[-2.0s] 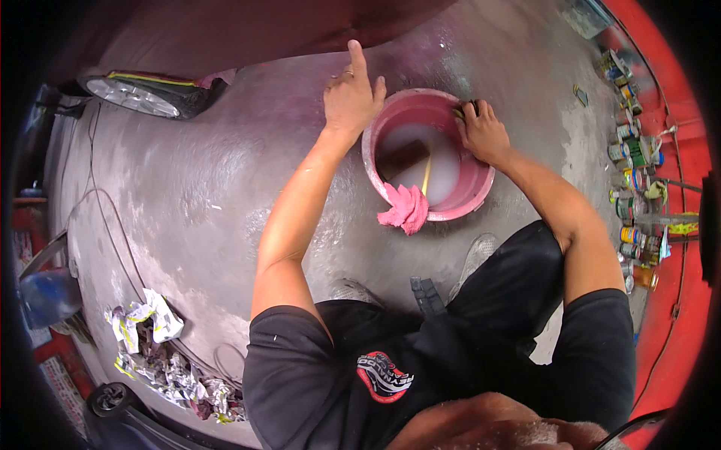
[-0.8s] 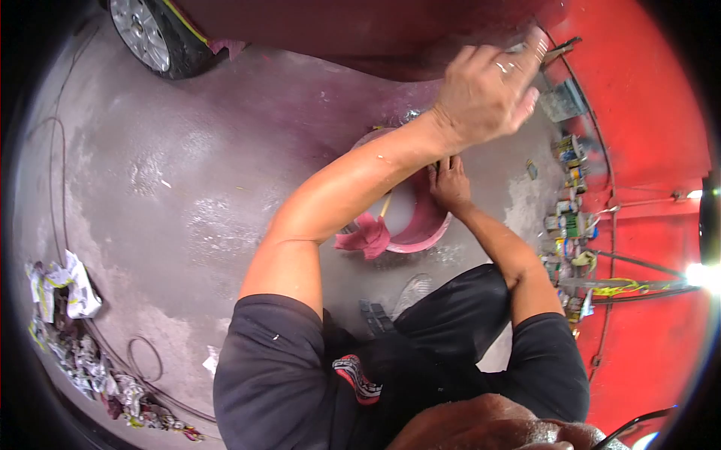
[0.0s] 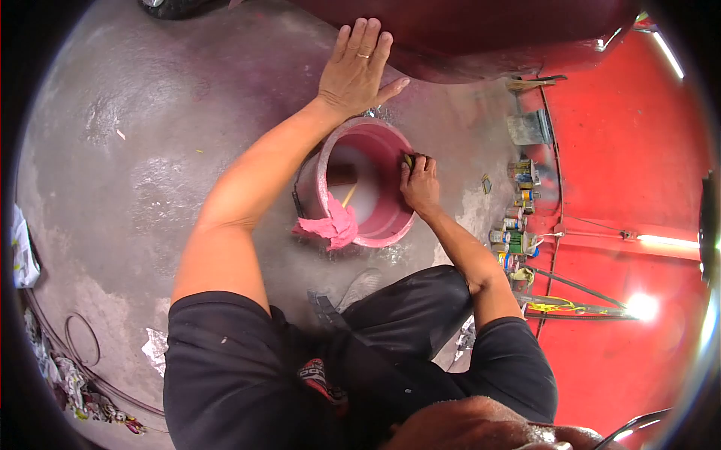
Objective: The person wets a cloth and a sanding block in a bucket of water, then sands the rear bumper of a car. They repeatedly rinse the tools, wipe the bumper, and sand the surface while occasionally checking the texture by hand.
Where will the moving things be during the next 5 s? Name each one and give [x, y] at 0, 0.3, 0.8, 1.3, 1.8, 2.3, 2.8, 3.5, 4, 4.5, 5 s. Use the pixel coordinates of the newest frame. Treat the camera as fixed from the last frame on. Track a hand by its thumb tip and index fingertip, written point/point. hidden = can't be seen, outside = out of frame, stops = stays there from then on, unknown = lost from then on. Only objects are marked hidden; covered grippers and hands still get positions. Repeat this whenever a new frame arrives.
left hand: [408, 81]/[386, 29] [412, 83]/[383, 25] [555, 142]/[580, 85] [394, 79]/[362, 23] [397, 78]/[368, 23] [429, 106]/[425, 53] [469, 147]/[490, 100] [368, 72]/[338, 30] [392, 122]/[366, 114] [362, 128]/[358, 114] [354, 127]/[336, 106]

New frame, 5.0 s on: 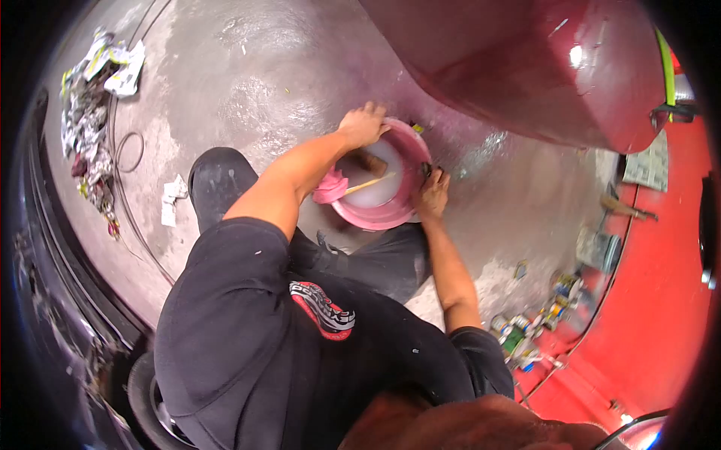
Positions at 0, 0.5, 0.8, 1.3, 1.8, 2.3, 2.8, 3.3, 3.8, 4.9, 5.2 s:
dark sanding block: [427, 171] [430, 172] [433, 171] [425, 170] [384, 169] [382, 166] [385, 169] [384, 169] [385, 171] stops
left hand: [387, 125]/[384, 104] [359, 130]/[348, 117] [357, 130]/[348, 123] stops
right hand: [419, 170]/[433, 165] [422, 171]/[436, 163] [425, 174]/[434, 162] [421, 168]/[437, 163] [390, 171]/[396, 163] [383, 170]/[389, 164] stops

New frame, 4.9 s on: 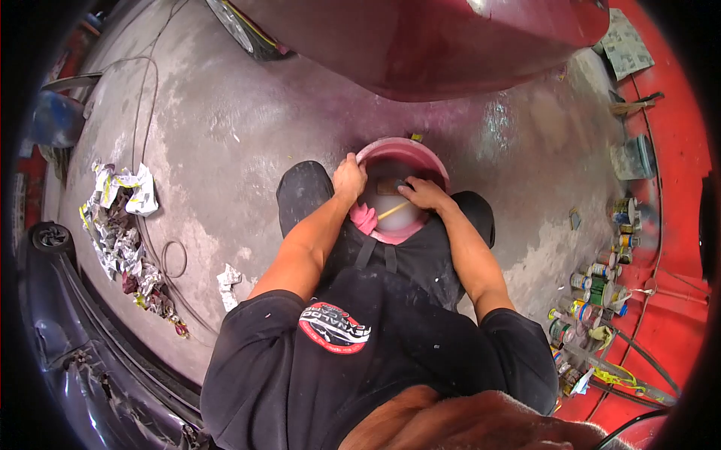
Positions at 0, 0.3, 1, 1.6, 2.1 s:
dark sanding block: [404, 186] [406, 186] [398, 214] stops
left hand: [364, 159]/[353, 159] [364, 158]/[353, 158] [318, 279]/[297, 256] unknown
right hand: [400, 186]/[405, 181] [401, 184]/[407, 179] [454, 254]/[459, 254] unknown

